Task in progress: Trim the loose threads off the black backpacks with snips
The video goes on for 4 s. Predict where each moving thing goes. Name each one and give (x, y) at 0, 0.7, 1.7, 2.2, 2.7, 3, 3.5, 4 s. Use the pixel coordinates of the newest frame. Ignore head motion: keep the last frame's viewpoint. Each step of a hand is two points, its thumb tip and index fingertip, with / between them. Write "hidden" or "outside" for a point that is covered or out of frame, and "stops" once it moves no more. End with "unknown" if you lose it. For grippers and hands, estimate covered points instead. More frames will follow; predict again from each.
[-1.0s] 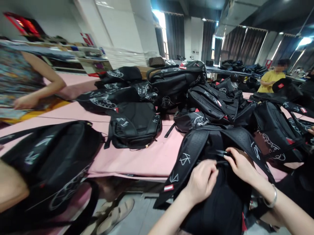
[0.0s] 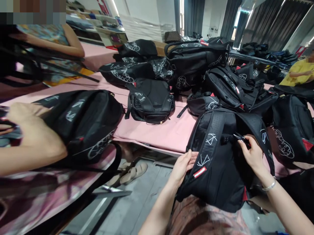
black backpack with white doodles: (222, 160) (221, 152) (214, 151) (217, 144) (209, 149) (200, 146) (209, 146) (210, 145)
red-handled thread snips: (242, 139) (243, 152) hidden hidden (225, 180) (212, 174) (244, 165) (244, 177)
left hand: (192, 149)/(200, 155) (203, 159)/(203, 163) (213, 133)/(212, 127) (189, 129)/(191, 139) unknown
right hand: (241, 141)/(242, 139) (241, 150)/(240, 149) (210, 187)/(208, 185) (255, 184)/(248, 182) (232, 178)/(223, 175) (216, 168)/(206, 166) (242, 162)/(237, 157) (240, 168)/(234, 162)

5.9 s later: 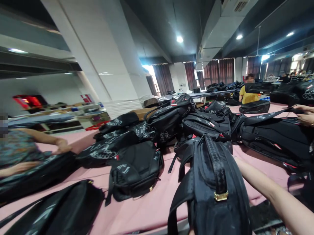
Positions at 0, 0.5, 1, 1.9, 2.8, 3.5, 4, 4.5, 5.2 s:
black backpack with white doodles: hidden (213, 178) (214, 185) (215, 181) (227, 186) (230, 197) (229, 187) (231, 182) (232, 187)
red-handled thread snips: hidden (228, 138) (220, 150) (229, 150) (240, 145) (241, 163) (234, 150) (235, 146) (233, 168)

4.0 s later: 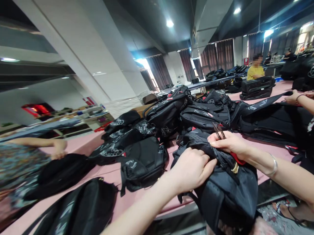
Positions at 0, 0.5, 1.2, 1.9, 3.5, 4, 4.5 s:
black backpack with white doodles: (221, 180) (222, 175) (224, 180) (220, 183) (197, 164) (204, 147) (196, 149)
red-handled thread snips: (226, 142) (227, 138) (224, 160) (237, 175) (224, 206) (225, 217) (228, 217)
left hand: (214, 164)/(208, 171) (196, 144)/(196, 144) (200, 145)/(200, 153) (189, 146)/(187, 153) (200, 180)/(184, 171) unknown
right hand: (211, 147)/(216, 147) (210, 141)/(216, 143) (212, 158)/(206, 154) (225, 162)/(215, 158) (219, 201)/(215, 206) (222, 205)/(218, 208) (219, 210)/(213, 212)

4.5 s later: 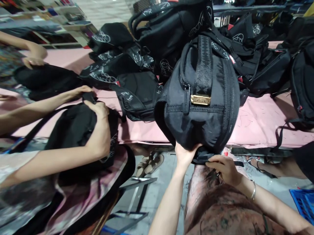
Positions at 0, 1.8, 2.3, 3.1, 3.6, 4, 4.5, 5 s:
black backpack with white doodles: (202, 101) (167, 112) (163, 111) (167, 101) (161, 102) (188, 109) (197, 151) (196, 152)
red-handled thread snips: (221, 175) (217, 169) (218, 165) (206, 150) (204, 154) (212, 155) (235, 145) (240, 145)
right hand: (213, 167)/(205, 165) (221, 165)/(209, 150) (217, 158)/(202, 153) (205, 145)/(198, 148) (202, 153)/(194, 153) (209, 146)/(206, 148) (227, 139)/(232, 142) (234, 144)/(237, 139)

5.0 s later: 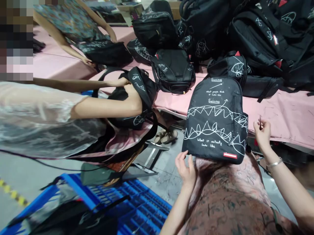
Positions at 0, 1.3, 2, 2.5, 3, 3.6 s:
black backpack with white doodles: (216, 121) (215, 125) (221, 127) (229, 128) (233, 129) (229, 128)
red-handled thread snips: (261, 126) (227, 143) (259, 160) (257, 168) (260, 168) (252, 164)
left hand: (190, 156)/(188, 152) (199, 165)/(199, 168) (239, 169)/(242, 169) (240, 175)/(242, 172) (239, 169)/(240, 171) (237, 171)/(237, 174)
right hand: (255, 123)/(258, 120) (208, 155)/(208, 157) (254, 161)/(255, 157) (254, 167)/(253, 165) (254, 169)/(250, 167) (246, 167)/(242, 165)

